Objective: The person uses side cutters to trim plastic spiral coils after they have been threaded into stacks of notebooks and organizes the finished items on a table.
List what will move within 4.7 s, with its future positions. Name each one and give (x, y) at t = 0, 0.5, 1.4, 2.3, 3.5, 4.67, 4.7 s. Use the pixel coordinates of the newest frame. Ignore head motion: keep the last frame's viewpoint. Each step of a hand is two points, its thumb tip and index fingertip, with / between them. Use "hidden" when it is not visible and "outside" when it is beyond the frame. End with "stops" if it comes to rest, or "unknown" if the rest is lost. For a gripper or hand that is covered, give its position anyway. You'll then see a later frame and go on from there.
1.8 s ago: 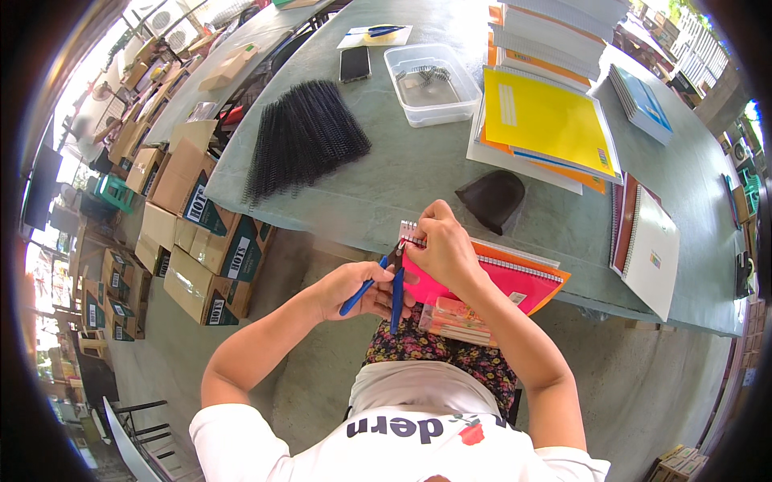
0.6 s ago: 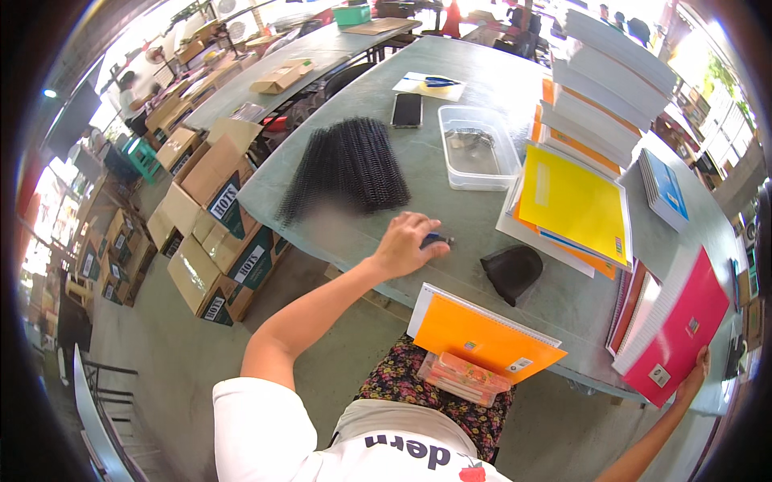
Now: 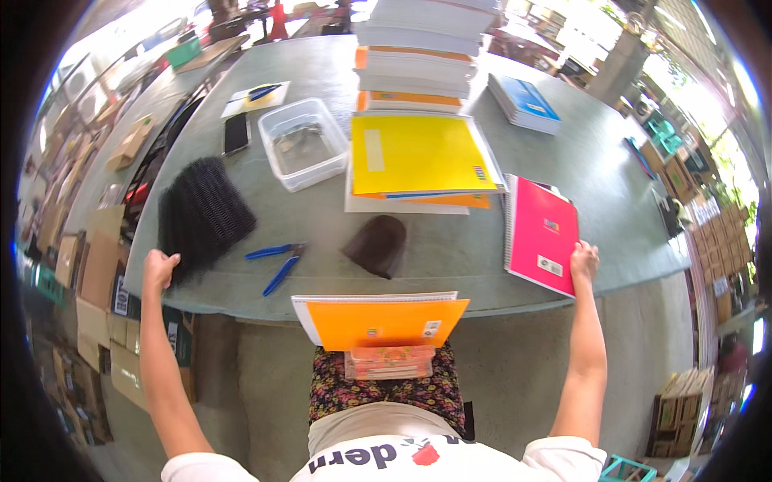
orange spiral notebook: (380, 322) (373, 323) (399, 327) (400, 326) (399, 324) (379, 326) (380, 325)
black rubber pad: (378, 245) (378, 245) (378, 245) (378, 245) (378, 245) (335, 354) (338, 344)
black plastic spiral coil: hidden hidden (303, 316) (308, 314) (291, 304) stops
left hand: (172, 255)/(164, 270) (150, 229)/(146, 230) (304, 335)/(301, 302) (310, 314)/(307, 315) (326, 265)/(317, 260) (324, 341)/(337, 326) (321, 337)/(333, 321)
right hand: (574, 246)/(578, 242) (443, 291)/(442, 290) (322, 316)/(332, 310) (323, 311)/(324, 306) (323, 308)/(324, 298) (404, 314)/(414, 311) (403, 315)/(414, 312)

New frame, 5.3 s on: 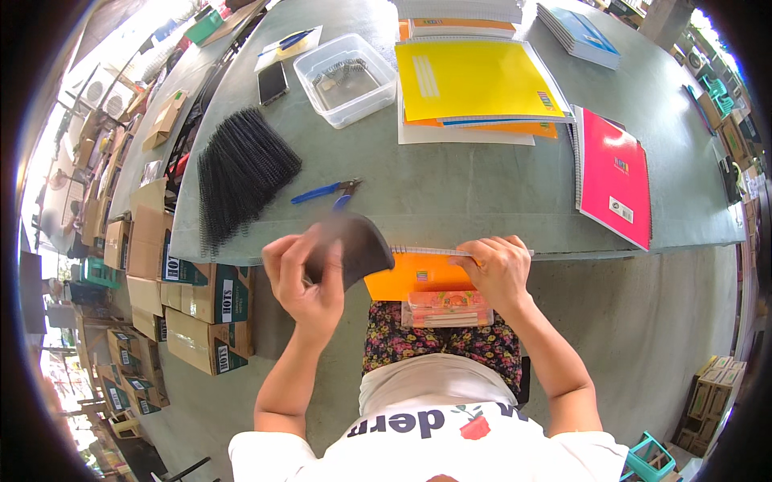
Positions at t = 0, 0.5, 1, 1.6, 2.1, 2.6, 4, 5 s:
blue-handled side cutters: (335, 193) (335, 193) (335, 193) (335, 193) (335, 193) (335, 193) (335, 202) (335, 266)
orange spiral notebook: (432, 274) (438, 274) (462, 272) (462, 261) (397, 264) (447, 272) (415, 268) (426, 274)
black rubber pad: (352, 249) (384, 244) (410, 242) (456, 299) (481, 282) (449, 190) (440, 188) (440, 188)
black plastic spiral coil: (398, 251) (420, 249) (438, 250) (402, 245) (394, 248) (428, 245) (403, 234) (452, 237)
left hand: (361, 263)/(367, 248) (398, 267)/(408, 253) (403, 247)/(407, 225) (452, 271)/(469, 253) (474, 264)/(493, 247) (446, 178)/(445, 159) (351, 221)/(352, 167) (344, 272)/(342, 272)
right hand: (452, 259)/(463, 258) (450, 261)/(461, 258) (502, 262)/(500, 255) (498, 256)/(493, 252) (517, 242)/(489, 251) (492, 254)/(486, 248) (499, 241)/(505, 214) (358, 244)/(349, 237)

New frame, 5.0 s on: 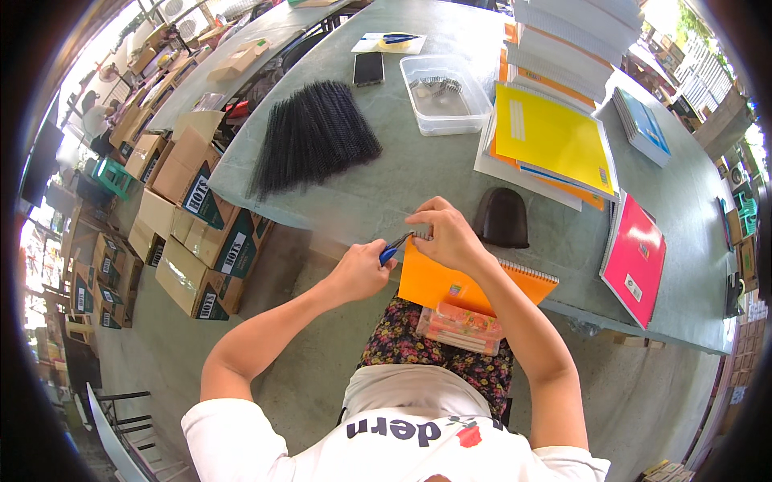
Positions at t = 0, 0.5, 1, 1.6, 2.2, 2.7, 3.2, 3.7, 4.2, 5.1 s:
blue-handled side cutters: (390, 252) (383, 272) (370, 217) (398, 186) hidden hidden hidden hidden (389, 179) (389, 179)
orange spiral notebook: (464, 287) (463, 283) (470, 279) (683, 254) (633, 260) stops
black rubber pad: (502, 218) (502, 218) (502, 218) (502, 218) (502, 218) (502, 218) (502, 218) (502, 218) (504, 220) (449, 188)
notebook stack with yellow and green outer covers: (552, 139) (552, 139) (552, 139) (552, 139) (552, 139) (552, 139) (567, 139) (564, 134) (563, 133) (583, 113)
black plastic spiral coil: (497, 263) (520, 271) (476, 253) (651, 242) (618, 228) hidden hidden hidden hidden hidden
left hand: (389, 261)/(385, 261) (403, 269)/(405, 268) (385, 228)/(383, 215) (394, 194)/(389, 172) (408, 190)/(397, 166) (413, 194)/(402, 170) unknown
right hand: (414, 241)/(407, 231) (421, 220)/(428, 210) (505, 278)/(506, 263) (656, 220)/(654, 210) (501, 162)/(498, 143) (514, 172)/(504, 150) (528, 174)/(518, 161) (533, 167)/(521, 156) (531, 166)/(520, 156) (670, 156)/(675, 116)

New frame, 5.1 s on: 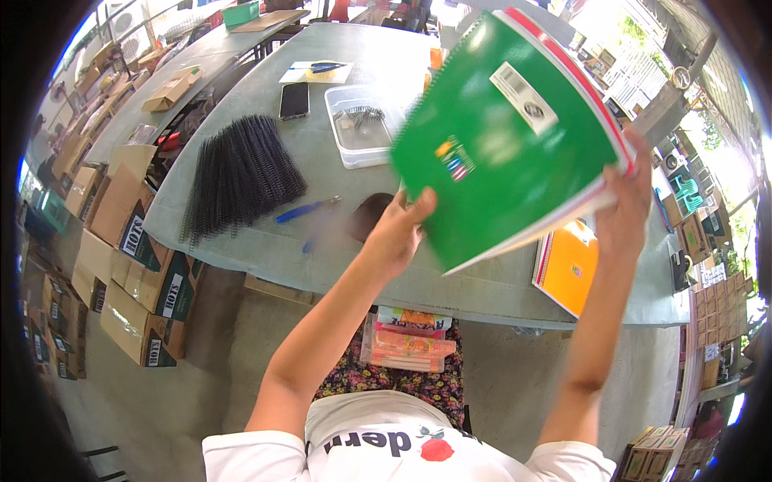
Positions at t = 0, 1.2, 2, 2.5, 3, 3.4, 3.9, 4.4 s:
notebook stack with yellow and green outer covers: (513, 139) (438, 239) (422, 309) (428, 312) stops
black plastic spiral coil: hidden hidden hidden (258, 164) (234, 207) (166, 232) (350, 306) (352, 300)
left hand: (426, 203)/(423, 191) (383, 265)/(375, 243) (350, 330)/(345, 315) (273, 177)/(260, 187) (230, 211)/(231, 219) (161, 231)/(178, 219) (349, 310)/(348, 302) (352, 311)/(349, 299)
right hand: (601, 172)/(608, 133) (468, 276)/(475, 258) (459, 342)/(461, 330) (493, 326)/(514, 314) (389, 307)/(381, 280) (391, 322)/(381, 300) (363, 309)/(375, 299) (369, 308)/(368, 295)

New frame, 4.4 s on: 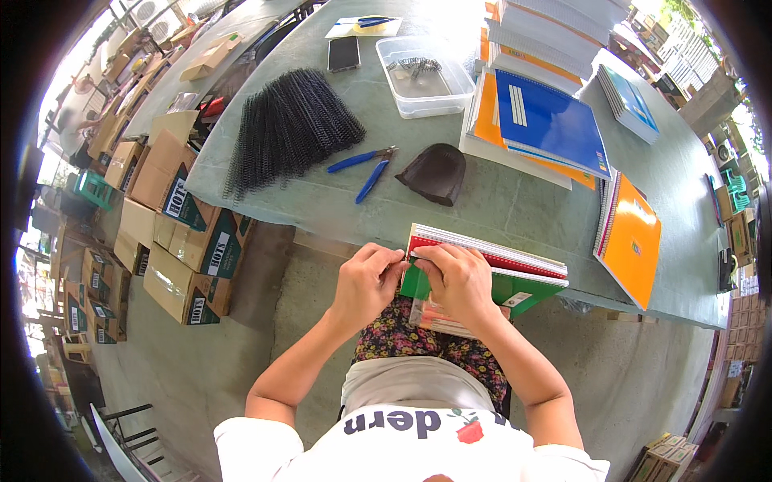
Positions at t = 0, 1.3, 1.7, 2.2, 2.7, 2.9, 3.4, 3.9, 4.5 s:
black rubber pad: (434, 172) (442, 172) (349, 212) (414, 264) (423, 286) (423, 265) (436, 257) (451, 250) (471, 316)
notebook stack with yellow and green outer covers: (485, 274) (484, 273) (478, 274) (472, 274) (470, 271) (473, 272) (468, 273) stops
black plastic spiral coil: (402, 258) (382, 244) (396, 252) (439, 257) (390, 246) (380, 238) (460, 258) (478, 258) (446, 251)
left hand: (402, 270)/(399, 257) (443, 163)/(435, 122) (367, 232)/(361, 190) (392, 269)/(399, 253) (408, 274)/(420, 260) (393, 262)/(402, 247) (413, 263)/(426, 249) (440, 265)/(458, 249) (465, 285)/(483, 273)
right hand: (419, 267)/(420, 252) (417, 250)/(416, 241) (431, 264)/(436, 258) (481, 278)/(484, 269) (478, 278)/(479, 271) (479, 277)/(477, 270) (475, 277)/(478, 271) (517, 293)/(520, 283) (529, 288)/(525, 281)

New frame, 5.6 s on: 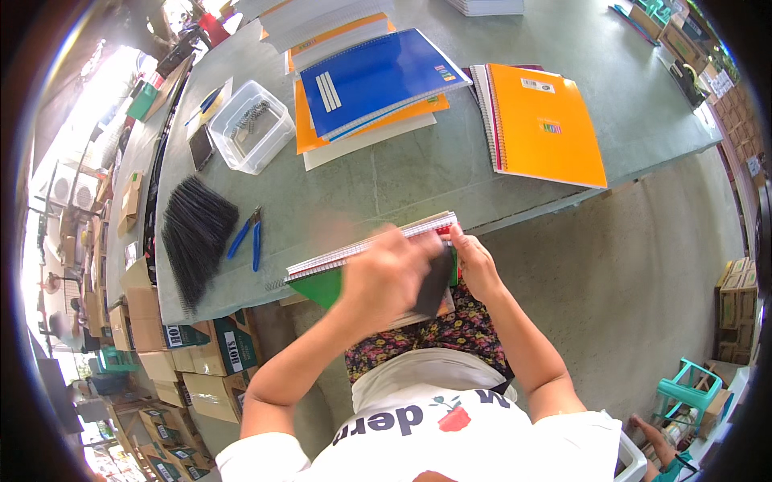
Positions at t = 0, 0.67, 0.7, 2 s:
blue-handled side cutters: (249, 235) (249, 235) (249, 235) (289, 310)
black rubber pad: (432, 281) (315, 209) stops
notebook stack with yellow and green outer covers: (356, 268) (367, 273) (365, 272) (376, 267)
black plastic spiral coil: (338, 265) (361, 267) (359, 267) (360, 257)
left hand: (407, 258)/(419, 238) (452, 269)/(451, 257) (451, 271)/(450, 258) (301, 318)/(310, 306)
right hand: (452, 229)/(424, 249) (431, 277)/(429, 265) (431, 280)/(430, 268) (304, 279)/(288, 272)

